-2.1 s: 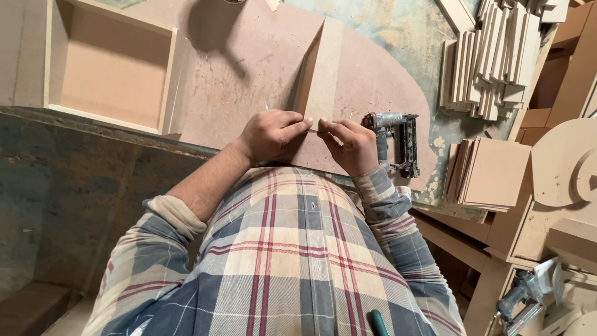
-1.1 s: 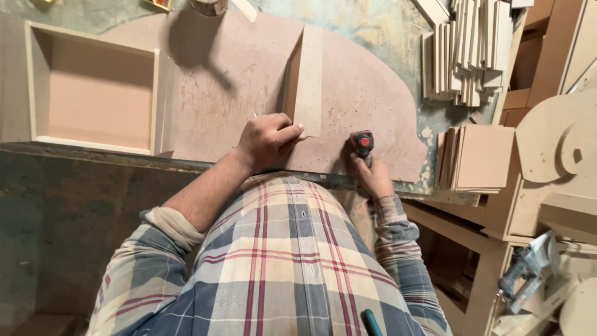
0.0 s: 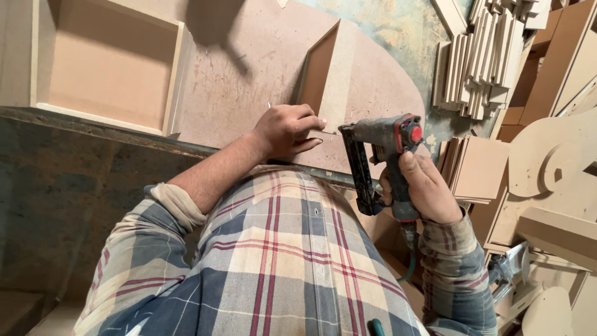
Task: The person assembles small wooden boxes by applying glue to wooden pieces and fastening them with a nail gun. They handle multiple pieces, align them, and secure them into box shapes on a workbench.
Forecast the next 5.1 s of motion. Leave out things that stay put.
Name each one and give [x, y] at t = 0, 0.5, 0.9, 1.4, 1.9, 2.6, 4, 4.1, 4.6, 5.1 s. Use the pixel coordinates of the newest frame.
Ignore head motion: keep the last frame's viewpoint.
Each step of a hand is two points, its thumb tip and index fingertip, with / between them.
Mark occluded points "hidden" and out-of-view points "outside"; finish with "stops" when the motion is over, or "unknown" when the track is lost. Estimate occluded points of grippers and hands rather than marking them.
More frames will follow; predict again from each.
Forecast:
grey pneumatic nail gun with red cap: [384, 159] [372, 157] [370, 151] [396, 150] [384, 130] [396, 130] [389, 128] [388, 130] [382, 144] [377, 137]
small square wooden box: [329, 77] [326, 74] [326, 73] [314, 76] [316, 104] [301, 54] [314, 61] [313, 61] [312, 62] [308, 61]
left hand: [319, 140]/[320, 127] [315, 139]/[324, 116] [311, 140]/[326, 113] [313, 135]/[307, 102] [292, 86]/[328, 76] [318, 115]/[315, 108] [318, 118]/[316, 110] [317, 120]/[317, 113] stops
right hand: [409, 152]/[385, 169] [392, 149]/[374, 171] [390, 145]/[368, 161] [419, 144]/[398, 152] [344, 139]/[365, 112] [335, 115]/[338, 103] [366, 140]/[397, 120] [370, 143]/[398, 120] [391, 139]/[381, 149] [391, 133]/[381, 147]

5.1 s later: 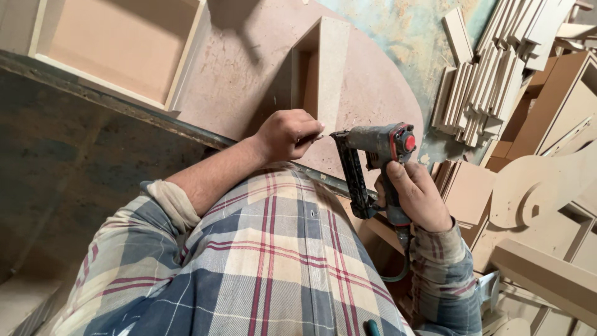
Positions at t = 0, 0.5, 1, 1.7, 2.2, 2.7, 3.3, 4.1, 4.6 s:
grey pneumatic nail gun with red cap: [378, 163] [376, 163] [372, 160] [372, 162] [381, 151] [395, 154] stops
small square wooden box: [321, 75] [322, 76] [317, 74] [319, 74] [294, 76] [333, 79] [341, 78] stops
left hand: [315, 135]/[319, 131] [313, 143]/[319, 130] [314, 143]/[318, 128] [315, 143]/[319, 128] [291, 120]/[266, 75] [294, 112]/[297, 91] [321, 132]/[323, 128] [317, 133]/[324, 127] [328, 130]/[324, 128]
right hand: [392, 162]/[379, 173] [390, 162]/[379, 174] [387, 157]/[378, 173] [386, 162]/[383, 180] [359, 159]/[382, 142] [335, 135]/[338, 125] [334, 133]/[341, 129] [331, 139]/[338, 128] [337, 141]/[342, 126]

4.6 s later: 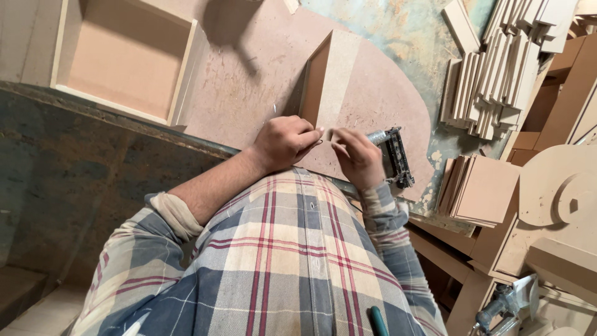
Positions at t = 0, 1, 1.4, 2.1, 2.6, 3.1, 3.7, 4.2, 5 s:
grey pneumatic nail gun with red cap: [394, 154] [378, 175] [363, 168] [365, 166] [364, 166] [363, 165] [357, 162] [354, 160] [384, 140]
small square wooden box: [330, 82] [324, 85] [320, 87] [322, 84] [323, 81] [324, 81] [320, 80] [318, 80] [276, 85]
left hand: [320, 138]/[316, 136] [315, 140]/[312, 138] [314, 141]/[312, 140] [320, 139]/[310, 140] [322, 139]/[315, 141] [321, 136]/[325, 130] [318, 133]/[323, 119] [321, 135]/[323, 116] [274, 117]/[243, 71]
right hand: [334, 146]/[336, 132] [392, 175]/[380, 186] [375, 166]/[373, 186] [377, 167]/[376, 190] [376, 167]/[377, 184] [376, 165]/[376, 182] [375, 160]/[368, 177] [372, 157]/[370, 179] [365, 149]/[388, 145]

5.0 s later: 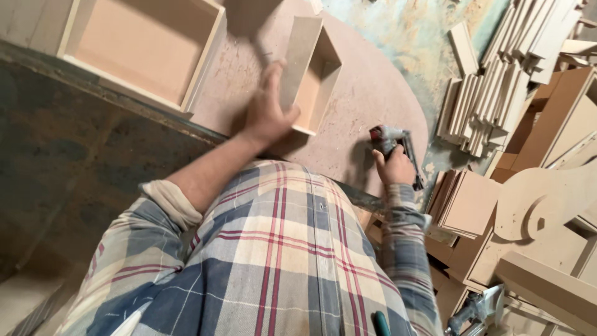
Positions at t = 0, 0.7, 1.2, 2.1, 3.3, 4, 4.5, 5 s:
grey pneumatic nail gun with red cap: [396, 147] [398, 114] stops
small square wooden box: [309, 75] [323, 81] [254, 70] [161, 3] outside outside outside outside
left hand: [300, 107]/[279, 55] [247, 96]/[265, 62] [214, 83]/[204, 45] [201, 78]/[188, 77] [158, 75]/[183, 72] [220, 97]/[229, 101] [216, 96]/[219, 95] [215, 91]/[213, 94]
right hand: [374, 153]/[396, 153] [368, 126]/[397, 84] [321, 103]/[341, 63] [264, 8]/outside [268, 28]/[251, 25] [258, 39]/[242, 37] [253, 41]/[260, 1] [258, 29]/outside

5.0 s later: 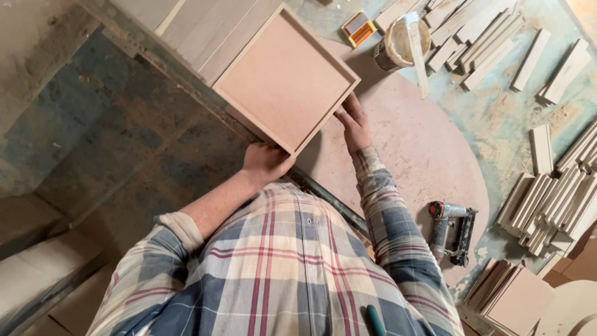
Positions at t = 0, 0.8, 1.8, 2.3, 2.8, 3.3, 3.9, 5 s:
grey pneumatic nail gun with red cap: [451, 231] [451, 231] [452, 246] [446, 256] stops
small square wooden box: [285, 80] [289, 84] [262, 86] stops
grooved wooden slat with writing: hidden hidden hidden hidden [526, 228] [442, 178] [436, 150] [374, 205]
grooved wooden slat: hidden hidden hidden hidden hidden hidden [489, 75] [463, 282]
left hand: [293, 152]/[289, 152] [294, 158]/[294, 148] [359, 211]/[355, 209] [387, 220]/[390, 215] [405, 210]/[406, 205] [467, 180]/[460, 176] [433, 147]/[433, 146] [368, 212]/[369, 200]
right hand: [341, 109]/[346, 85] [382, 72]/[353, 62] [416, 251]/[439, 253] [490, 237]/[505, 245] [522, 253]/[520, 256] [436, 205]/[429, 208] [468, 86]/[497, 79] [443, 264]/[450, 253]

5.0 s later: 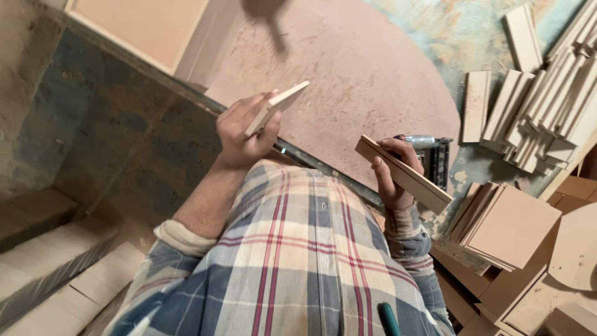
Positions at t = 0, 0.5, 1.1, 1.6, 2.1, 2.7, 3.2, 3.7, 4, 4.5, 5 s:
grooved wooden slat with writing: [277, 108] [279, 111] [287, 108] [272, 100] [230, 111] [206, 119] [212, 114] [273, 116] [296, 115] [323, 120] [325, 122]
grooved wooden slat: [404, 174] [374, 161] [371, 167] [374, 128] [291, 122] [277, 85] [268, 143] [369, 116] [367, 130] [318, 136] [331, 127]
left hand: [272, 117]/[271, 103] [277, 117]/[274, 116] [286, 113]/[275, 121] [279, 115]/[275, 123] [238, 121]/[240, 116] [211, 134]/[219, 119] [218, 126]/[219, 102] [282, 134]/[277, 97] [299, 129]/[303, 99] [311, 130]/[325, 100] [315, 134]/[334, 104]
right hand: [379, 160]/[385, 147] [364, 147]/[367, 143] [351, 145]/[349, 145] [364, 145]/[374, 150] [306, 140]/[305, 137] [300, 104]/[299, 103] [283, 142]/[279, 137] [360, 134]/[363, 135] [352, 147]/[357, 136] [323, 136]/[332, 109] [323, 138]/[336, 118]

